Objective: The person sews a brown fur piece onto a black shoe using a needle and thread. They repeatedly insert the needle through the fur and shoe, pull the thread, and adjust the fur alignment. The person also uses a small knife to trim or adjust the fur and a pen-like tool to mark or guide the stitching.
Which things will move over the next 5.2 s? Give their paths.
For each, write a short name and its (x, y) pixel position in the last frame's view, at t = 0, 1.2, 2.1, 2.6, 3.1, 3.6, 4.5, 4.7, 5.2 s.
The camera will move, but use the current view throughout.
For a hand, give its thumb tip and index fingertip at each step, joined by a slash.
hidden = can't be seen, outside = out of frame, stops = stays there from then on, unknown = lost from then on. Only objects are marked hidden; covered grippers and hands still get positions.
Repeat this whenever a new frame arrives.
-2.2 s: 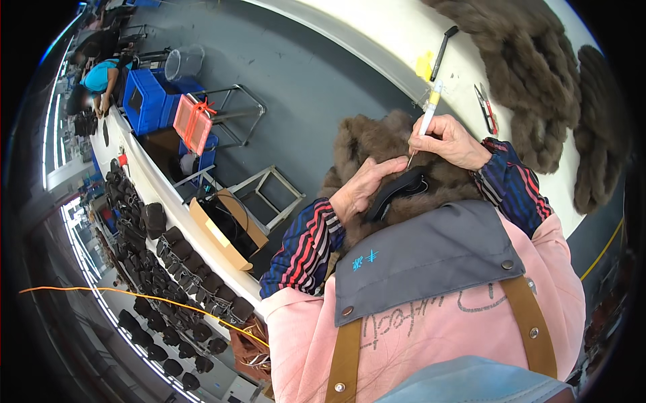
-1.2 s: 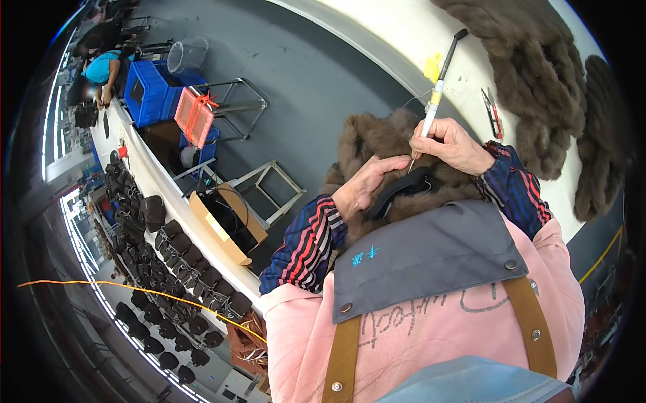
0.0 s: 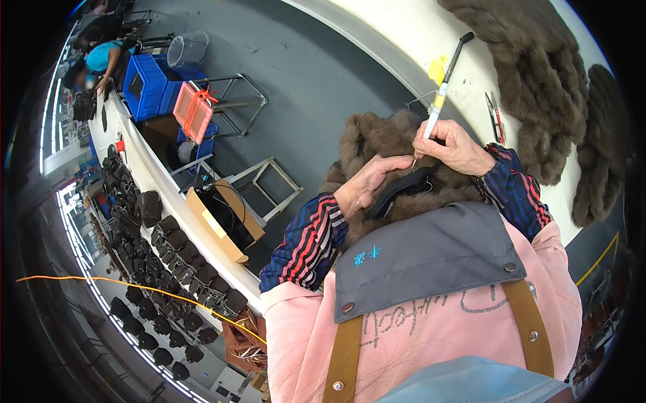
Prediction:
awl with white and yellow handle: (431, 121) (431, 117) (468, 114) (457, 123) (447, 126) (446, 123) (452, 114) (494, 121) (475, 159)
brown fur piece with black shoe: (397, 175) (400, 176) (406, 171) (411, 173) (407, 176) (412, 175) (424, 174) (423, 173) (409, 173)
left hand: (383, 178)/(417, 161) (407, 167)/(404, 173) (425, 170)/(422, 172) (379, 208)/(415, 162) (365, 212)/(410, 162) (390, 212)/(419, 165) (409, 190)/(431, 160) (446, 171)/(432, 174) (420, 165)/(425, 169)
right hand: (417, 143)/(420, 152) (419, 155)/(420, 150) (460, 117)/(450, 123) (445, 130)/(440, 134) (435, 134)/(433, 137) (437, 132)/(434, 138) (450, 114)/(444, 130) (488, 121)/(477, 129) (462, 159)/(453, 158)

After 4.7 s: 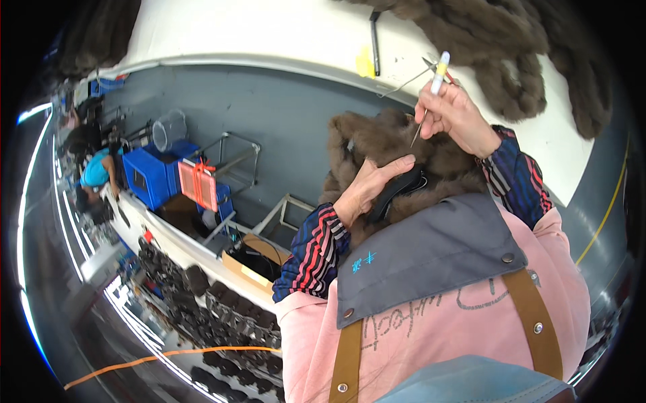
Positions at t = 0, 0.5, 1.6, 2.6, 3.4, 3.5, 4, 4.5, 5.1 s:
awl with white and yellow handle: (435, 89) (434, 138) (430, 130) (413, 111) (422, 134) (423, 132) (426, 129) (424, 129) (409, 125)
brown fur piece with black shoe: (396, 171) (376, 181) (368, 174) (366, 172) (369, 181) (369, 181) (371, 179) stops
left hand: (414, 161)/(409, 165) (375, 175)/(395, 167) (363, 161)/(389, 159) (349, 183)/(389, 161) (331, 211)/(383, 166) (339, 198)/(388, 162) (376, 162)/(386, 165) (375, 162)/(386, 166) (356, 179)/(391, 158)
right hand: (429, 92)/(422, 106) (420, 144)/(413, 146) (418, 133)/(412, 137) (399, 121)/(398, 130) (409, 139)/(407, 145) (410, 138)/(407, 145) (412, 135)/(410, 141) (411, 137)/(408, 142) (398, 132)/(398, 138)

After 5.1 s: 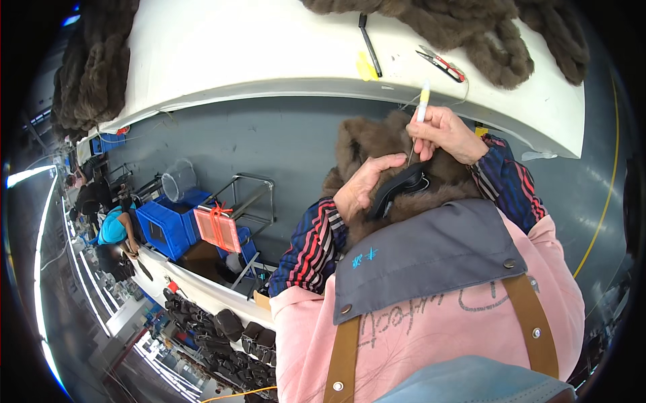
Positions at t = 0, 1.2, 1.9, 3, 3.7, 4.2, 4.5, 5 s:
awl with white and yellow handle: (421, 115) (423, 122) (431, 116) (436, 121) (435, 120) (427, 119) (406, 124) (418, 117)
left hand: (386, 175)/(411, 154) (399, 164)/(414, 161) (389, 162)/(410, 158) (391, 155)/(412, 157) (377, 183)/(405, 151) (386, 173)/(409, 147) (409, 158)/(421, 161) (396, 153)/(413, 150)
right hand: (413, 124)/(413, 131) (412, 135)/(416, 139) (419, 125)/(420, 134) (424, 130)/(422, 136) (423, 129)/(421, 136) (415, 129)/(415, 137) (400, 144)/(405, 148) (407, 128)/(410, 135)

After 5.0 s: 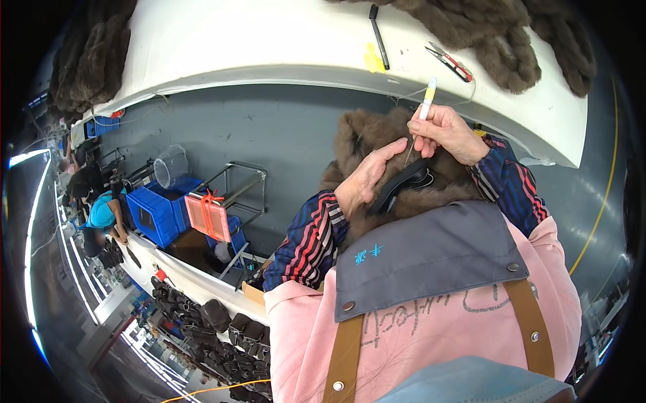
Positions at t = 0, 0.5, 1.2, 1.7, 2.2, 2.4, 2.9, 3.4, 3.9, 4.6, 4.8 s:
awl with white and yellow handle: (424, 112) (423, 114) (421, 115) (426, 110) (421, 110) (410, 118) (416, 112) (429, 116) stops
left hand: (403, 146)/(416, 145) (402, 143)/(417, 144) (404, 140)/(419, 151) (398, 142)/(410, 149) (404, 149)/(412, 149) (413, 150)/(422, 156) (411, 152)/(401, 169) (409, 154)/(402, 168) (404, 151)/(412, 162) (405, 153)/(406, 164) (408, 154)/(411, 162)
right hand: (413, 122)/(415, 130) (411, 126)/(414, 131) (410, 127)/(413, 134) (414, 121)/(416, 129) (410, 123)/(412, 129) (402, 139)/(407, 143) (409, 122)/(406, 122) (434, 97)/(424, 108) (431, 99)/(423, 105) stops

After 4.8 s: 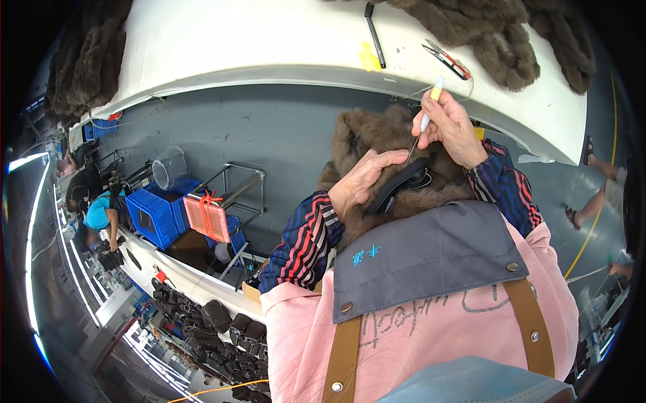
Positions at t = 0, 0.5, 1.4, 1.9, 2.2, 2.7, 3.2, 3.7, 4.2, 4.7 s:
awl with white and yellow handle: (427, 117) (427, 116) (413, 112) (442, 110) (433, 110) (431, 109) (433, 110) (400, 113) (435, 110) (435, 110)
left hand: (405, 154)/(409, 163) (400, 154)/(405, 162) (402, 149)/(407, 155) (404, 151)/(410, 158) (393, 157)/(411, 155) (368, 192)/(408, 154) (385, 160)/(414, 154) (379, 172)/(405, 161) (398, 155)/(414, 156) (402, 151)/(417, 155)
right hand: (428, 99)/(420, 102) (429, 98)/(421, 101) (406, 113)/(404, 113) (441, 100)/(435, 103) (431, 101)/(427, 104) (428, 103)/(424, 106) (427, 107)/(426, 110) (393, 122)/(395, 123) (429, 102)/(425, 104) (428, 109)/(427, 110)

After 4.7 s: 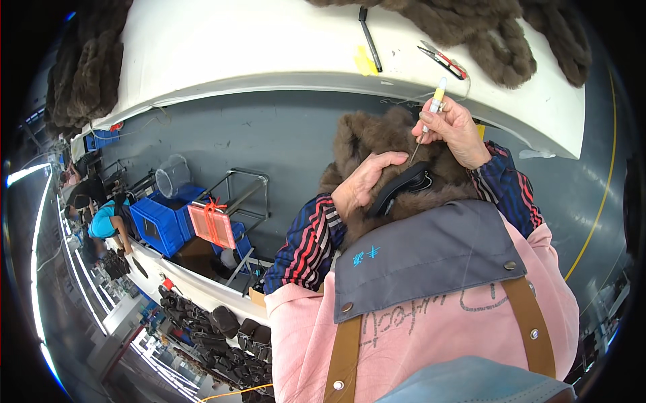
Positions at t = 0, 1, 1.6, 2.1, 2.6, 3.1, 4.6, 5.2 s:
awl with white and yellow handle: (432, 113) (433, 104) (439, 85) (455, 76) (452, 71) (434, 79) (324, 23) (324, 23)
brown fur piece with black shoe: (396, 170) (394, 167) (411, 151) (434, 144) (437, 142) (438, 141) (410, 173) (410, 167)
left hand: (399, 157)/(416, 158) (358, 203)/(405, 153) (385, 195)/(418, 133) (410, 193)/(432, 129) (420, 193)/(435, 127) (447, 128)/(451, 126) (392, 153)/(411, 147) (403, 153)/(406, 148)
right hand: (425, 112)/(424, 113) (428, 96)/(424, 97) (432, 82)/(428, 86) (446, 77)/(442, 80) (444, 75)/(439, 77) (428, 94)/(429, 93) (405, 83)/(393, 67) (414, 109)/(411, 104)

